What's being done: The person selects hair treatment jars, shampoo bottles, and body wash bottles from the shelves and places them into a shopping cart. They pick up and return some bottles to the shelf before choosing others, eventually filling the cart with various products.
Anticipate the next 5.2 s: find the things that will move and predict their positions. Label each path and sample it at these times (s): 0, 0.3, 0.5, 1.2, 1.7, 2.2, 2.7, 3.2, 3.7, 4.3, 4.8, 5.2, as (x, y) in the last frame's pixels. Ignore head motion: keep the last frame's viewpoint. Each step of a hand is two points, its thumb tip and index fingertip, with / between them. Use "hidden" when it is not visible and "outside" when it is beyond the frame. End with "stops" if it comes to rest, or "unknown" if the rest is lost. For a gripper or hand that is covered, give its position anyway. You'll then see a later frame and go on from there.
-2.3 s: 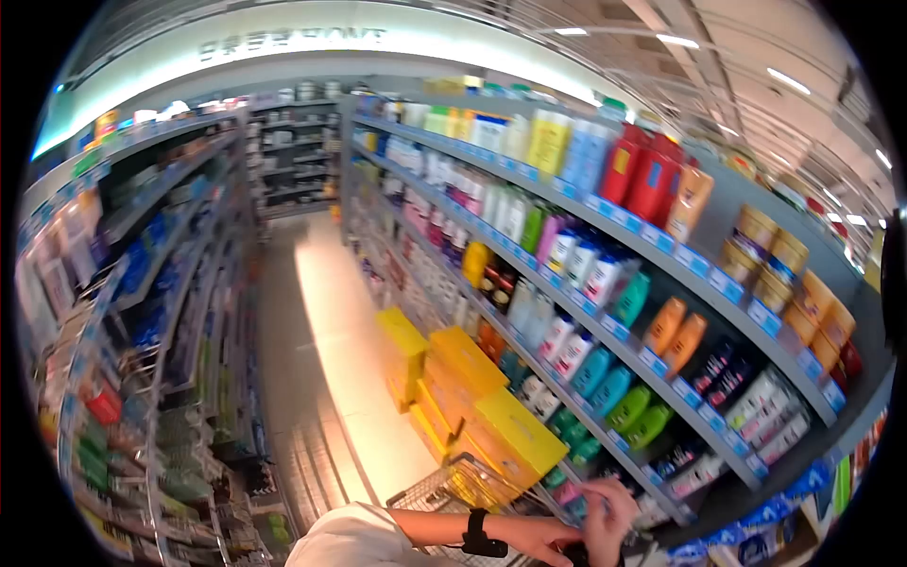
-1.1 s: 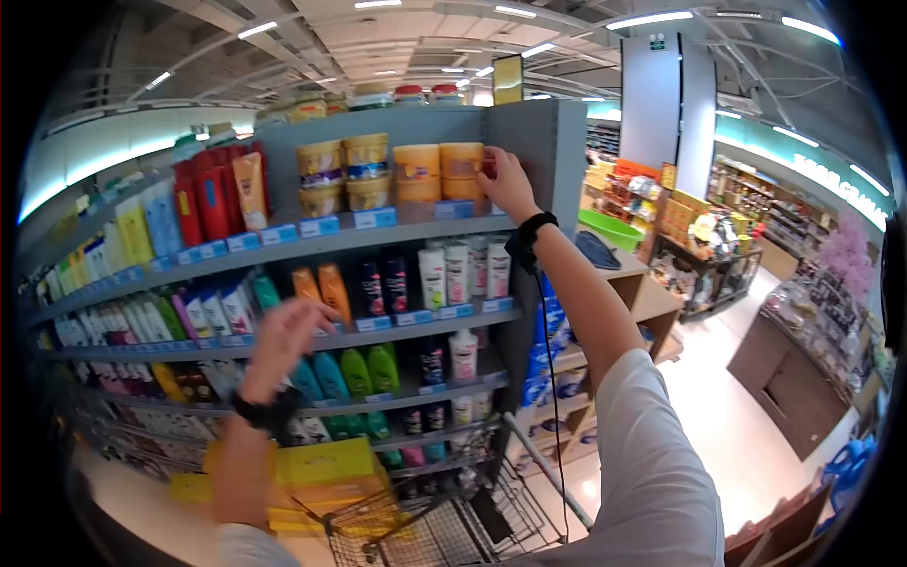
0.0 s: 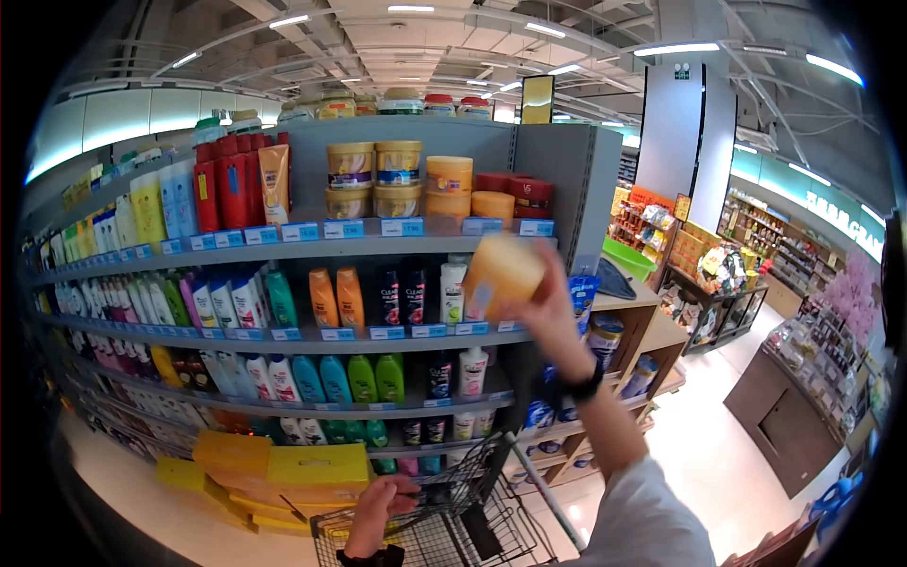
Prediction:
orange hair treatment jar: (502, 275) (445, 487) (452, 532) (461, 555) (455, 551) stops
red VS hair treatment jar: (531, 191) (531, 191) (531, 191) (531, 191) (531, 191) (531, 191) (531, 191) (531, 191) (531, 191) (524, 178) (523, 180) (526, 151)
wire shopping cart: (432, 524) (432, 524) (432, 524) (448, 516) (451, 514) (446, 521) (432, 540) (430, 530) stops
left hand: (389, 476)/(404, 475) (434, 489)/(430, 474) (454, 535)/(448, 524) (462, 558)/(449, 552) (446, 555)/(440, 552) (405, 557)/(403, 557) outside (294, 533)/(298, 532) (290, 459)/(298, 458) (365, 375)/(379, 378) (497, 266)/(508, 276) (496, 250)/(506, 255)
right hand: (502, 301)/(527, 244) (443, 514)/(451, 472) (457, 555)/(453, 513) (541, 524)/(539, 510) (554, 527)/(552, 500) (555, 519)/(548, 494) (557, 523)/(551, 497) (715, 500)/(711, 491) (584, 269)/(575, 250) (513, 172)/(526, 168) (511, 178)/(523, 175) (510, 155)/(538, 132)

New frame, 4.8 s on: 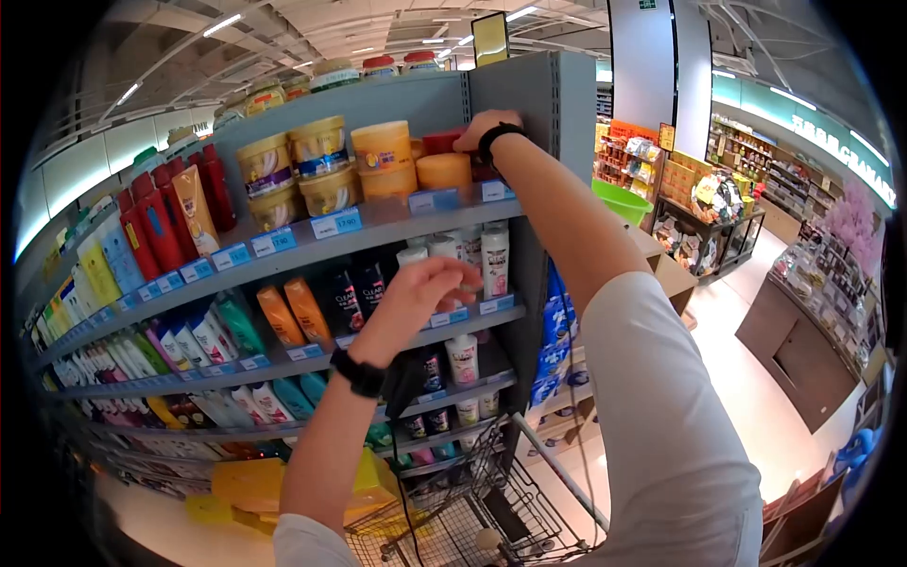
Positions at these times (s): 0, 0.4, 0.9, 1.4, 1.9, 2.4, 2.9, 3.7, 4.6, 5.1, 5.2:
red VS hair treatment jar: (482, 142) (477, 108) (406, 458) (376, 538) (417, 556) (480, 545) (499, 548) stops
orange hair treatment jar: (381, 145) (381, 145) (381, 145) (381, 145) (381, 145) (381, 145) (381, 145) (381, 145) (381, 145) (376, 137) (377, 116)
left hand: (457, 268)/(474, 276) (454, 245)/(470, 246) (389, 450)/(416, 448) (355, 533)/(398, 526) (421, 555)/(421, 536) outside outside outside (271, 459)/(286, 455) (310, 249)/(332, 240) (319, 260)/(341, 251)
right hand: (467, 143)/(481, 136) (458, 116)/(488, 82) (421, 475)/(405, 415) (397, 537)/(394, 512) (440, 563)/(415, 528) (486, 557)/(479, 535) (491, 558)/(490, 555) (471, 561)/(478, 559) (492, 207)/(485, 191) (361, 146)/(408, 99) (363, 140)/(410, 88)

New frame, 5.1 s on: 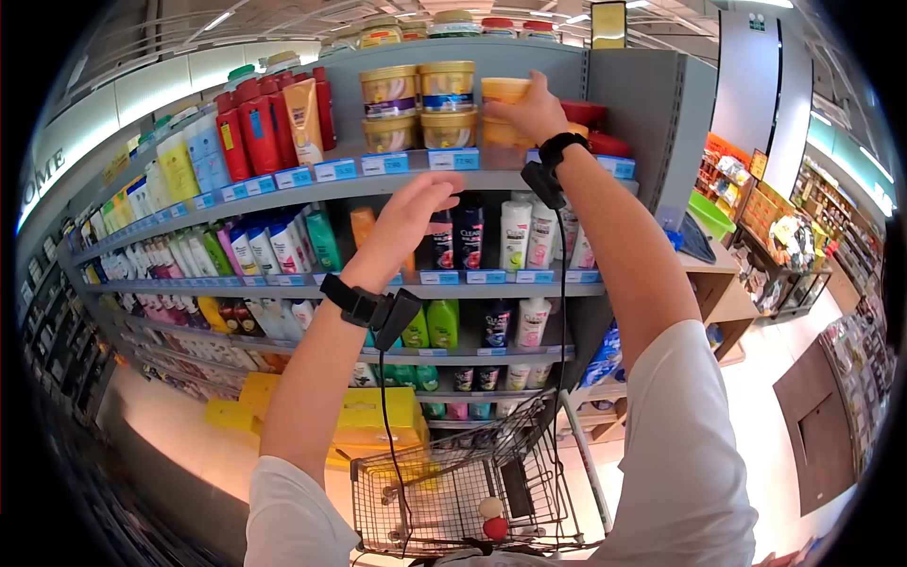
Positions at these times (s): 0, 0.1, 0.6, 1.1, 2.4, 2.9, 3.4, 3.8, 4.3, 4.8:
orange hair treatment jar: (506, 98) (513, 79) (484, 477) (483, 500) (491, 491) stops
gold jar with blue label: (446, 86) (446, 86) (446, 86) (446, 86) (446, 86) (446, 86) (449, 89) (454, 86) (462, 244) (470, 516)
left hand: (445, 178)/(461, 176) (450, 189)/(466, 188) (478, 475)/(477, 463) (471, 499)/(471, 497) (266, 383)/(283, 378) (365, 147)/(384, 141) (442, 86)/(446, 95) (442, 93)/(441, 88) (443, 280)/(414, 218) (450, 511)/(462, 518)
right hand: (492, 102)/(539, 71) (499, 96)/(544, 62) (478, 492)/(488, 453) (471, 506)/(468, 490) (574, 368)/(565, 362) (454, 92)/(469, 59) (468, 67)/(470, 79) (465, 77)/(471, 86) (475, 251)/(492, 221) (465, 519)/(470, 496)

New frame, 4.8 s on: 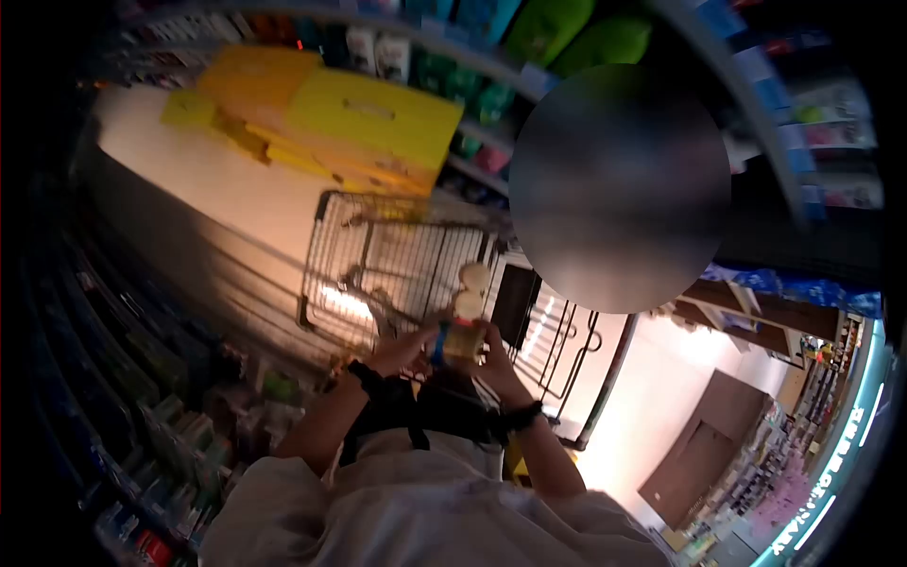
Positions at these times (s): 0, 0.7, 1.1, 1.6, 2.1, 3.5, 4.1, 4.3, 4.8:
gold jar with blue label: (458, 344) (483, 247) stops
left hand: (435, 322)/(441, 328) (363, 300)/(372, 303) (292, 273)/(301, 271) (58, 169)/(75, 150) unknown
right hand: (455, 358)/(472, 317) (475, 251)/(487, 232) (472, 290)/(478, 281) (657, 438)/(660, 432) unknown

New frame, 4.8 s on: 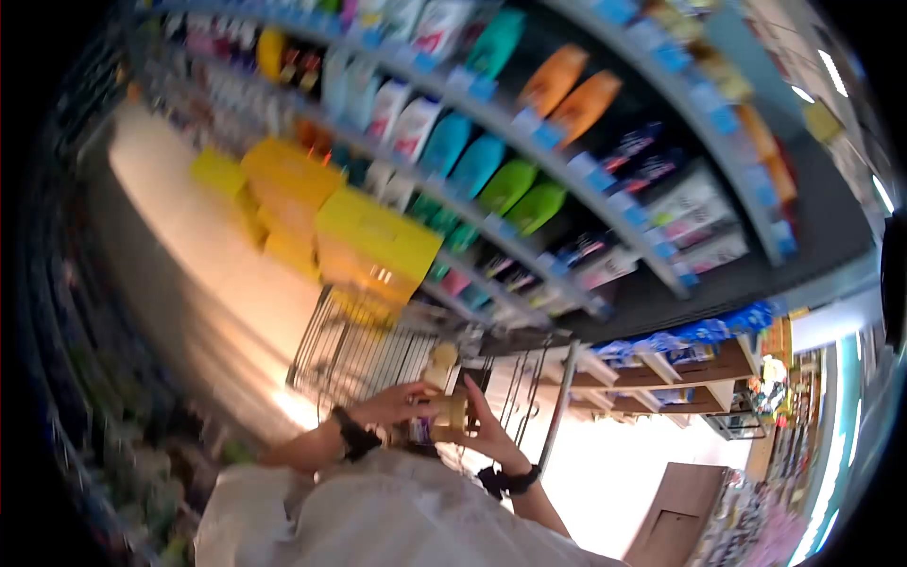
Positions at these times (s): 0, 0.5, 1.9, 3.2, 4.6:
gold jar with purple label: (445, 414) (432, 406) (391, 409) stops
gold jar with purple label: hidden hidden hidden (685, 16) (401, 391)
left hand: (435, 405)/(440, 389) (378, 415)/(371, 419) (342, 400)/(336, 395) (676, 3)/outside (398, 403)/(393, 371)
right hand: (449, 432)/(467, 376) (422, 406)/(428, 400) (409, 406)/(413, 398) (681, 18)/(680, 7) (394, 397)/(409, 376)

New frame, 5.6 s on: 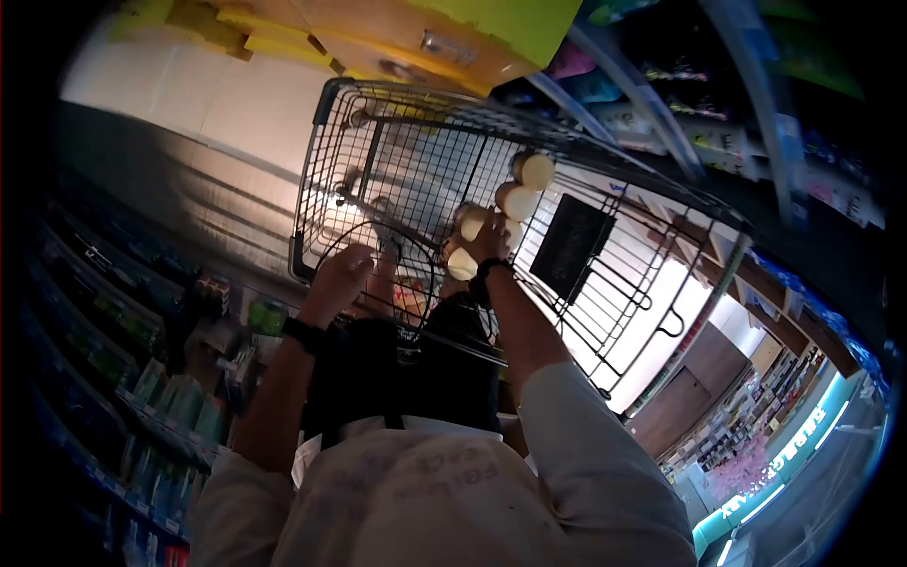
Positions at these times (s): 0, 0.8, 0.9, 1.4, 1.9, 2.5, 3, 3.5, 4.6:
wire shopping cart: (482, 213) (540, 247) (561, 262) (474, 195) (490, 223) (481, 202) stops
left hand: (371, 257)/(372, 248) (446, 172)/(473, 161) (496, 223)/(522, 210) (210, 453)/(234, 432) (98, 290)/(111, 273) unknown
right hand: (455, 236)/(489, 208) (505, 283)/(500, 274) (504, 286)/(497, 278) (492, 327)/(486, 324) (496, 333)/(501, 325) (478, 344)/(486, 336) (469, 356)/(483, 346) (352, 365)/(358, 365) (409, 434)/(410, 422)

